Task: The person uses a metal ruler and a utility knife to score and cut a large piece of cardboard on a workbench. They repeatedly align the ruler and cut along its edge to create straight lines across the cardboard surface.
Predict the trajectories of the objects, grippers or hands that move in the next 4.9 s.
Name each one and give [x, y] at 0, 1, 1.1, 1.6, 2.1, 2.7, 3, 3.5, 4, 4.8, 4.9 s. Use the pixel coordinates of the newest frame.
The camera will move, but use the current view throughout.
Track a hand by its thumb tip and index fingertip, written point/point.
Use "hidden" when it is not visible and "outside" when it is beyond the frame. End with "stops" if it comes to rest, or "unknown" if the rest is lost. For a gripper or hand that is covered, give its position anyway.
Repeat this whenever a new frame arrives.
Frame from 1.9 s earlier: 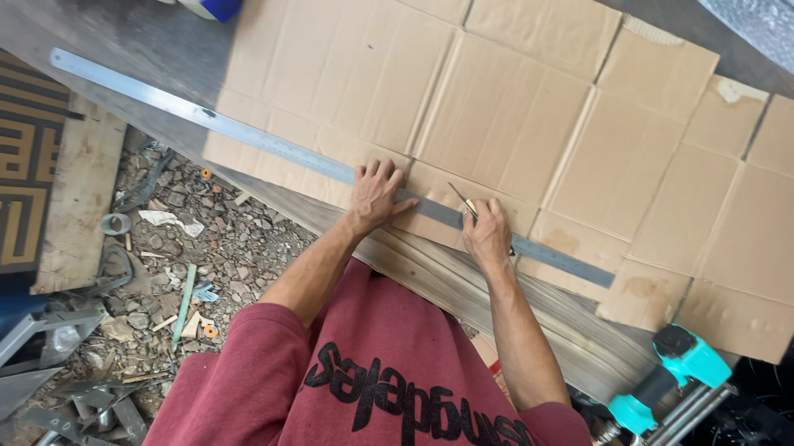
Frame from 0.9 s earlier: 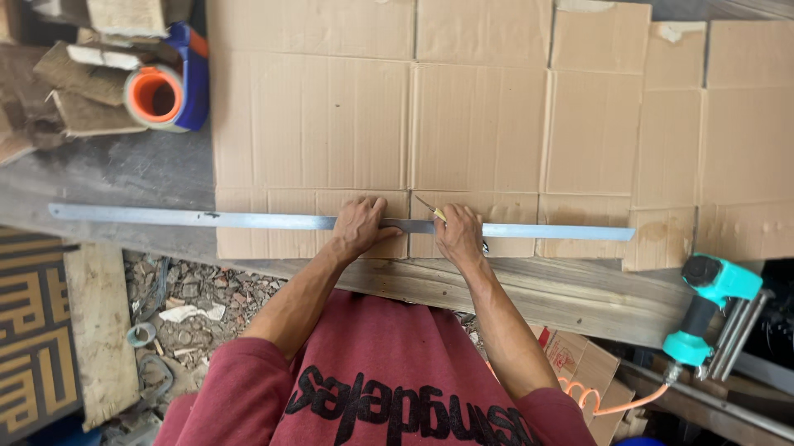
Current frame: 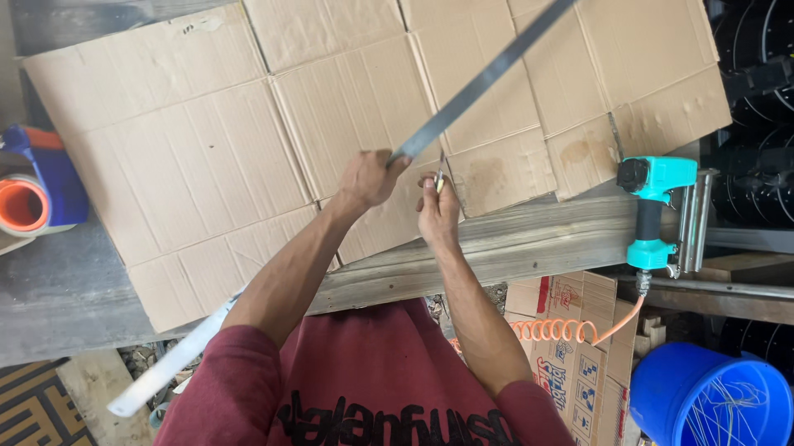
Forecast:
long steel ruler: [403, 154] [521, 106] [532, 111] [530, 152] [527, 168] [528, 142] [533, 133] [535, 138] stops
yellow utility knife: [439, 183] [538, 125] [548, 129] [545, 193] [553, 216] [546, 170] [553, 168] [550, 174] stops
left hand: [409, 161]/[394, 177] [527, 14]/[516, 56] [537, 76]/[530, 106] [512, 166]/[522, 103] [519, 172]/[524, 106] [525, 150]/[523, 94] [534, 149]/[527, 91] [535, 153]/[534, 103] [540, 149]/[539, 107] [536, 149]/[538, 112] [535, 150]/[537, 113]
right hand: [431, 180]/[422, 178] [531, 117]/[525, 119] [541, 127]/[534, 128] [543, 188]/[541, 187] [548, 214]/[552, 218] [523, 168]/[543, 153] [530, 168]/[548, 153] [536, 169]/[548, 154] [542, 176]/[549, 155] [539, 169]/[548, 153] [540, 167]/[548, 153]

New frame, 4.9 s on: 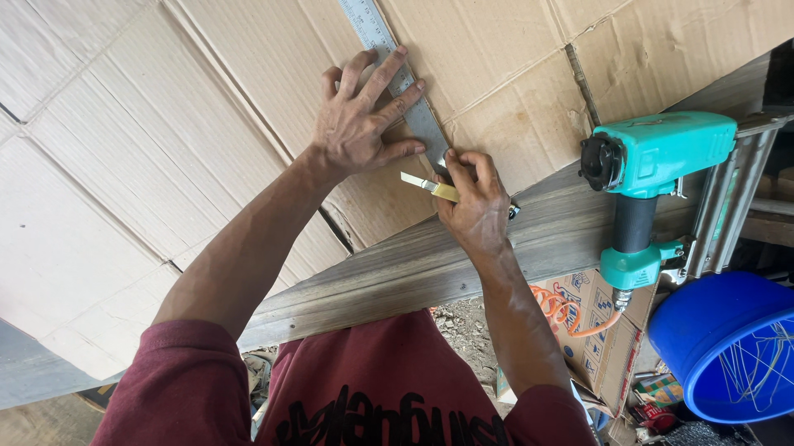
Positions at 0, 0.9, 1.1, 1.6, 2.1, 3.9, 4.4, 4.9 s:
left hand: [427, 151]/[425, 82] [428, 152]/[417, 75] [428, 152]/[406, 76] [413, 112]/outside [399, 85]/outside unknown

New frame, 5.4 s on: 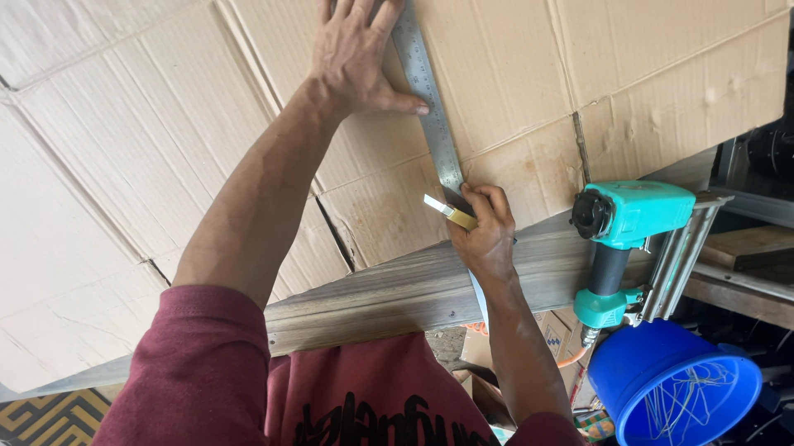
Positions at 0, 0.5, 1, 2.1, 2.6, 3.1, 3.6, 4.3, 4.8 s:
long steel ruler: [444, 155] [458, 211] [447, 168] [438, 139] [439, 145] [436, 144] [441, 165] [431, 148] [423, 113]
yellow utility knife: [460, 218] [488, 131] outside outside outside outside [447, 72] [440, 59] [431, 9]
left hand: [424, 113]/outside [421, 95]/outside [416, 71]/outside [412, 71]/outside [411, 73]/outside [409, 67]/outside [411, 69]/outside [398, 19]/outside outside
right hand: [454, 207]/[463, 186] [465, 136]/[482, 103] outside outside outside outside [406, 87]/[437, 80] [406, 67]/[430, 62] [396, 14]/[418, 13]

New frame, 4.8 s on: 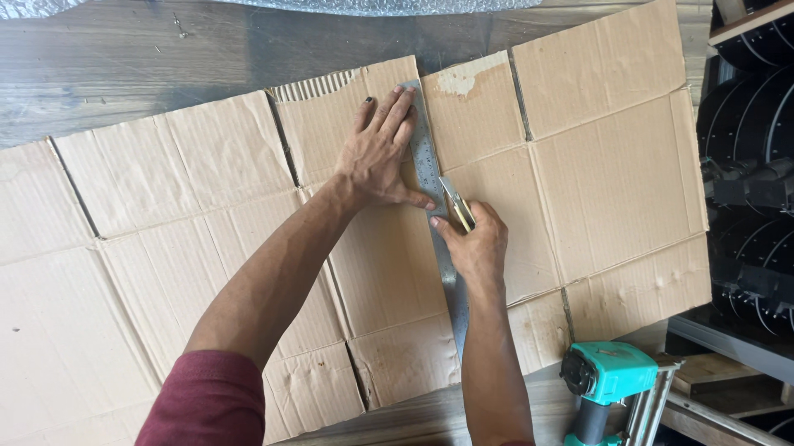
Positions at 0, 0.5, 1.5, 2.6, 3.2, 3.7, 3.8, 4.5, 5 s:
long steel ruler: [453, 291] [452, 278] [444, 240] stops
yellow utility knife: [463, 214] [463, 125] [450, 106] stops
left hand: [439, 210]/[414, 113] [437, 200]/[410, 105] [436, 197]/[408, 98] [436, 201]/[407, 94] stops
right hand: [436, 214]/[452, 213] [445, 122]/[448, 117] [423, 113]/[438, 93] [414, 117]/[435, 99] stops

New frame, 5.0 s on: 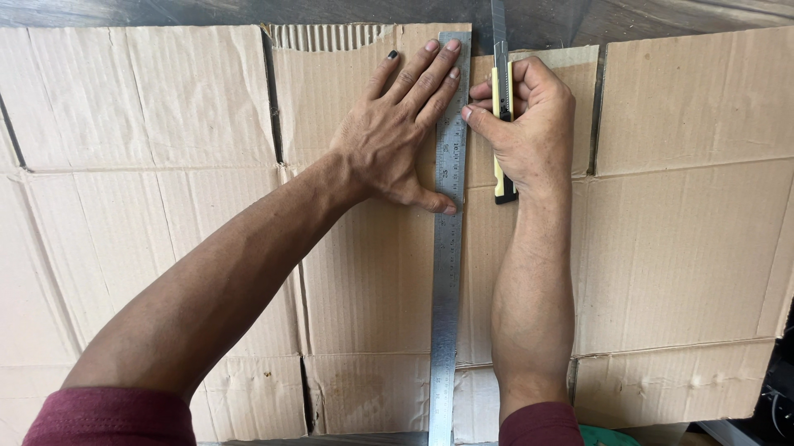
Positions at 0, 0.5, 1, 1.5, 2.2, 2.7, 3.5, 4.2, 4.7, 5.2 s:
long steel ruler: [445, 275] [445, 279] [447, 286] [446, 287] [447, 281] [449, 279] [448, 279] [446, 291] [443, 334] [439, 259]
yellow utility knife: [502, 103] [505, 103] [519, 95] [580, 23] [571, 14] [573, 11] [594, 4] [581, 68] [476, 237] [453, 290]
left hand: [456, 219]/[459, 70] [456, 219]/[458, 69] [458, 218]/[461, 68] [457, 210]/[462, 65] [459, 211]/[462, 66] [458, 212]/[463, 66] [458, 212]/[463, 66] [457, 213]/[471, 72] [455, 219]/[465, 89] [417, 257]/[426, 167]
right hand: [462, 109]/[488, 91] [472, 94]/[489, 89] [515, 70]/[504, 74] [517, 16]/[514, 12] [507, 21]/[508, 29] [506, 20]/[507, 28] [518, 21]/[530, 31] [540, 74]/[565, 81] [427, 238]/[469, 232] [432, 285]/[458, 280]

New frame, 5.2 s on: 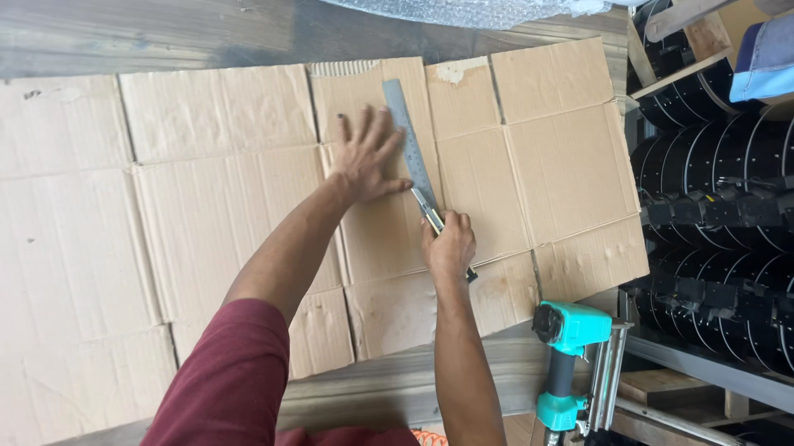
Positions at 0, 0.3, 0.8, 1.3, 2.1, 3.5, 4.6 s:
long steel ruler: [426, 198] [417, 213] [413, 294] [357, 237] [348, 129] [175, 153] outside
yellow utility knife: [438, 225] [430, 229] [363, 221] [238, 190] [235, 113] [94, 174] outside
left hand: [414, 190]/[407, 137] [406, 200]/[412, 170] [344, 196]/[325, 162] [199, 172]/[173, 152] [175, 115]/[135, 100] [4, 192]/outside outside
right hand: [423, 224]/[439, 219] [416, 227]/[431, 227] [357, 225]/[364, 234] [204, 183]/[234, 186] [209, 117]/[231, 109] [57, 198]/[74, 167] outside

